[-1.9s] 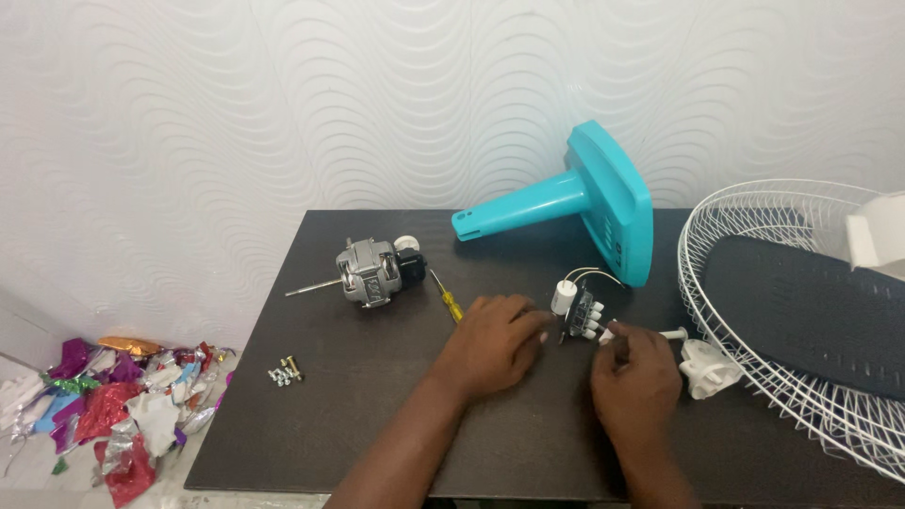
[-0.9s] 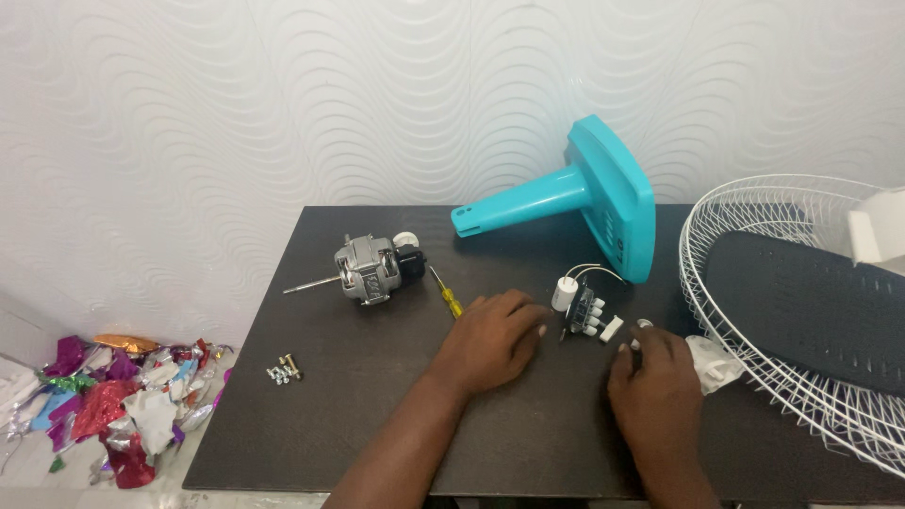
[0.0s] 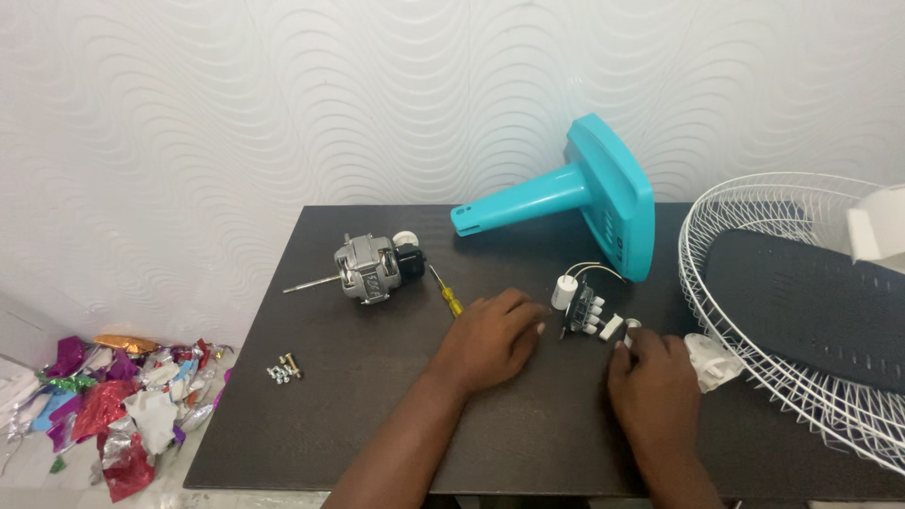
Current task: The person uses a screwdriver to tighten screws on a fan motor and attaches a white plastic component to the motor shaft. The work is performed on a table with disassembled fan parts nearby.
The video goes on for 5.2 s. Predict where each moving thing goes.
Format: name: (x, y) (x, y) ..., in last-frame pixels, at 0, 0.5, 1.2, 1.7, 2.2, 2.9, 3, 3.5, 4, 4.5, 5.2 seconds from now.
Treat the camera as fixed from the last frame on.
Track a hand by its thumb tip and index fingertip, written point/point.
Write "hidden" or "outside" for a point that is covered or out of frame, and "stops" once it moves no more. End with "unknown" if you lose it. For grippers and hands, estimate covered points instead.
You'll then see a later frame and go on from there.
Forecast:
slim white plastic pin: hidden hidden hidden hidden hidden hidden (721, 349) (721, 349) (717, 349) (714, 349) (667, 374)
white plastic neck bracket: (714, 362) (714, 362) (714, 362) (714, 362) (714, 362) (711, 350) (697, 348) (654, 340) stops
flat black plastic piece: hidden hidden hidden hidden hidden (640, 357) (639, 359) (620, 350) stops
right hand: (620, 351)/(636, 336) (621, 349)/(639, 336) (621, 354)/(647, 346) (638, 347)/(658, 326) (623, 358)/(631, 348) (662, 357)/(664, 343) (663, 363)/(663, 346) (650, 362)/(648, 343) (672, 356)/(688, 383) (667, 355)/(704, 369) (619, 409)/(650, 410)

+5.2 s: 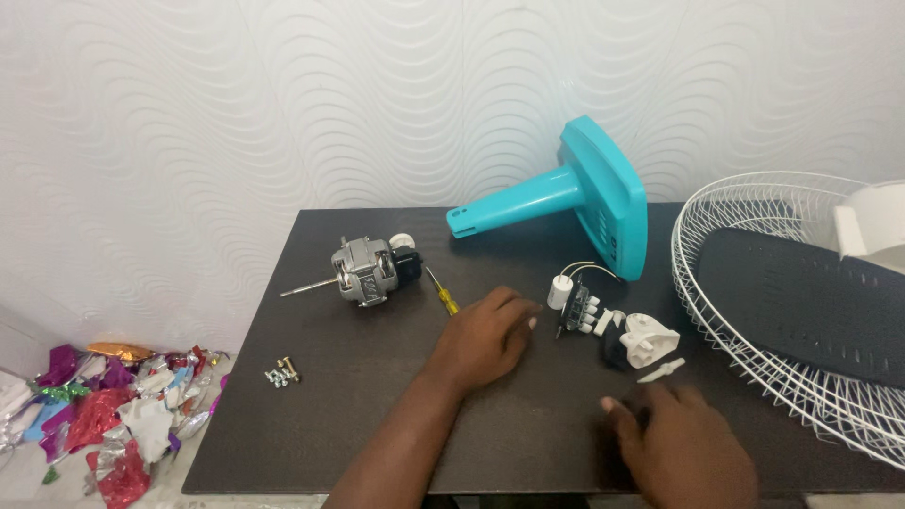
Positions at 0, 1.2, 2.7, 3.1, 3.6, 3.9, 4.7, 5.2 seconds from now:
slim white plastic pin: (660, 370) (610, 381) (467, 293) (467, 292) (456, 276) (454, 270) (415, 275) (407, 275)
left hand: (530, 324)/(535, 309) (527, 320)/(531, 303) (404, 259)/(402, 244) (355, 253)/(342, 235) (371, 264)/(341, 240) (371, 261)/(336, 239) stops
right hand: (614, 406)/(645, 407) (620, 390)/(614, 374) (475, 304)/(472, 295) (470, 301)/(469, 290) (457, 288)/(455, 271) (457, 283)/(455, 266) (421, 293)/(425, 285) (415, 293)/(421, 285)

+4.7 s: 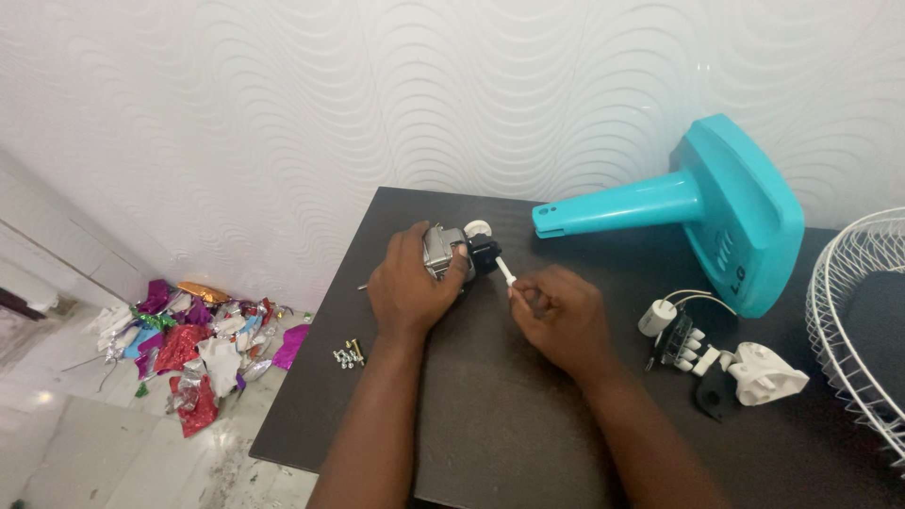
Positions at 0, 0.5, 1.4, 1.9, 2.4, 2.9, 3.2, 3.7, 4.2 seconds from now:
silver fan motor: (447, 253) (451, 255) (463, 267) (465, 264) (463, 255) stops
slim white plastic pin: (508, 274) (499, 273) (501, 291) (498, 297) (464, 298) (455, 297) stops
left hand: (462, 248)/(423, 223) (466, 249)/(428, 225) (471, 267)/(450, 234) (472, 266)/(453, 233) (454, 247)/(448, 221) stops
right hand: (512, 295)/(518, 287) (506, 293)/(513, 286) (484, 306)/(527, 241) (486, 314)/(517, 256) (491, 311)/(509, 260) (499, 295)/(497, 262) stops

